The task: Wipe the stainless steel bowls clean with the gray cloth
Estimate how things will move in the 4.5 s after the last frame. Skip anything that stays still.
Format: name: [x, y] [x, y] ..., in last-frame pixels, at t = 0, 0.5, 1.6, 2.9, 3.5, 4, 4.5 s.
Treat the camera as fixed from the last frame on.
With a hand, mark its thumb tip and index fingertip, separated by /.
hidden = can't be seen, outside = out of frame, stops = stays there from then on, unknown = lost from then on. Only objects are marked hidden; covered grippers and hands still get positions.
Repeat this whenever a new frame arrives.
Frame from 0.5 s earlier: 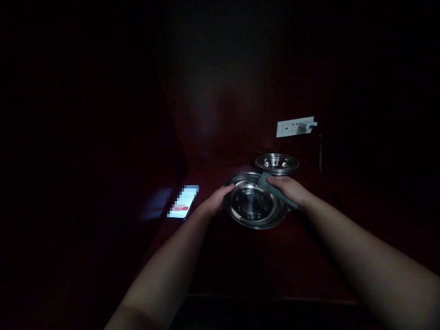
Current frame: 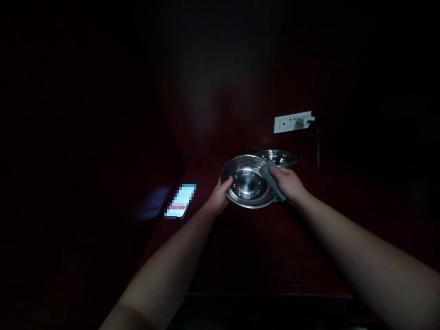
stainless steel bowl: [248, 182] [249, 190] [252, 198] [251, 193] [252, 195] [250, 179] [250, 182]
left hand: [231, 176]/[232, 170] [228, 179]/[236, 179] [224, 173]/[242, 183] [231, 184]/[238, 188] [231, 181]/[239, 186] [237, 181]/[233, 174] [236, 186]/[233, 176]
right hand: [269, 167]/[265, 174] [266, 172]/[263, 179] [264, 175]/[262, 182] [266, 174]/[263, 183] [264, 175]/[263, 183] [272, 166]/[268, 173] [273, 165]/[270, 169]

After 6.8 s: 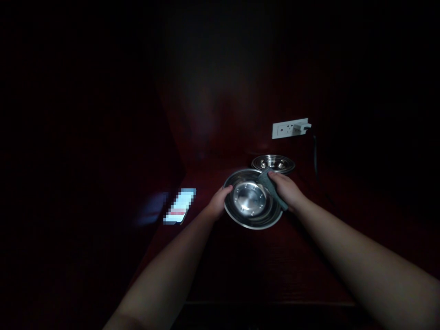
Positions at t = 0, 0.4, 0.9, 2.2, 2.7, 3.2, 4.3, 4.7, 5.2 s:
stainless steel bowl: [252, 199] [251, 198] [255, 206] [251, 190] [248, 184] [247, 184] [253, 200] [253, 196] [247, 189]
left hand: [234, 186]/[238, 183] [232, 185]/[238, 185] [236, 187]/[244, 191] [234, 186]/[233, 176] [229, 180]/[226, 171] [235, 188]/[230, 172] [237, 192]/[240, 180] [234, 190]/[236, 178] [229, 184]/[228, 174]
right hand: [269, 173]/[264, 177] [267, 175]/[265, 180] [260, 183]/[258, 184] [267, 175]/[264, 177] [267, 174]/[264, 180] [269, 173]/[265, 180] [266, 176]/[262, 183] [268, 172]/[265, 177] [269, 173]/[265, 180]

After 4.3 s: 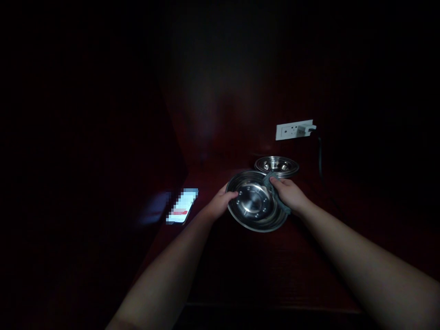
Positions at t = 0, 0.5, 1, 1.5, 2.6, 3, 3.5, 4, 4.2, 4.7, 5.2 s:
stainless steel bowl: [256, 202] [256, 198] [250, 191] [253, 195] [257, 201] [258, 202] stops
gray cloth: [274, 192] [273, 186] [271, 183] hidden [273, 184] [278, 183] [269, 183] [274, 184] stops
left hand: [239, 194]/[242, 181] [236, 191]/[238, 180] [231, 185]/[231, 175] [234, 186]/[237, 179] [238, 190]/[242, 184] stops

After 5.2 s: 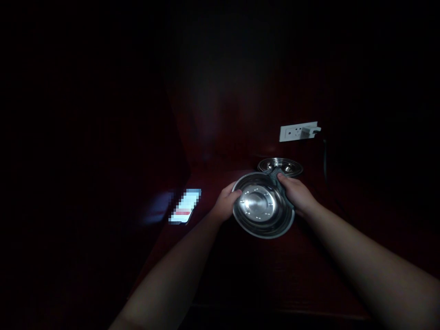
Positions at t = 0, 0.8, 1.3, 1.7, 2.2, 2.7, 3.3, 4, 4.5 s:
stainless steel bowl: [263, 205] [253, 189] [246, 184] [247, 182] [248, 182] [255, 179] [255, 179] [254, 180] [252, 179]
left hand: [243, 192]/[247, 184] [232, 184]/[233, 177] [226, 181]/[226, 174] [226, 181]/[226, 174] [233, 182]/[228, 173] [240, 187]/[228, 169] [246, 195]/[246, 179] [244, 193]/[232, 169] [247, 195]/[230, 171]
right hand: [277, 174]/[271, 180] [275, 175]/[269, 183] [270, 179]/[264, 187] stops

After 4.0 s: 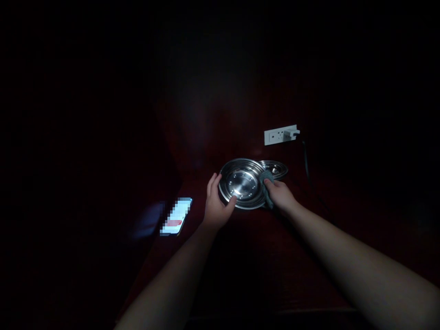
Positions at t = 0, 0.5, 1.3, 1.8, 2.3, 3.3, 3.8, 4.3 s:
stainless steel bowl: [243, 184] [241, 183] [241, 186] [242, 189] [242, 192] [245, 205] [246, 216] [246, 189]
gray cloth: [266, 187] [265, 188] [263, 190] [263, 190] [264, 190] [263, 193] [261, 195] [267, 187]
left hand: [234, 198]/[221, 175] [238, 199]/[220, 177] [232, 197]/[221, 178] [231, 198]/[222, 178] [230, 199]/[224, 180] [223, 208]/[231, 187] [222, 213]/[233, 192] [226, 193]/[225, 180]

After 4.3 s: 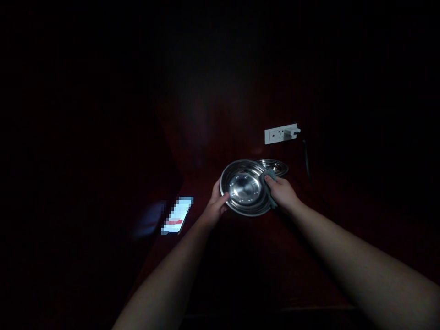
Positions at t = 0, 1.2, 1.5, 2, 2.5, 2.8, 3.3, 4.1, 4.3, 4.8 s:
stainless steel bowl: [247, 188] [245, 187] [242, 184] [242, 194] [245, 208] [248, 217] [254, 226] [250, 200] [249, 195] [248, 188]
gray cloth: [268, 186] [269, 187] [267, 187] [264, 189] [263, 191] [261, 192] [259, 191] [271, 171] [273, 168] [275, 172]
left hand: [226, 191]/[226, 179] [237, 199]/[225, 178] [232, 199]/[223, 176] [224, 199]/[226, 183] [225, 200]/[230, 188] [229, 204]/[236, 191] [235, 206]/[243, 199] [229, 196]/[232, 196] [229, 193]/[230, 189] [233, 192]/[228, 181]
right hand: [263, 178]/[259, 184] [265, 177]/[260, 183] [264, 177]/[259, 183] [260, 180]/[257, 186] [256, 184]/[254, 191] [255, 187]/[251, 192] [254, 189]/[248, 192] [277, 168]/[271, 173] [276, 169]/[269, 174] [274, 170]/[263, 174]

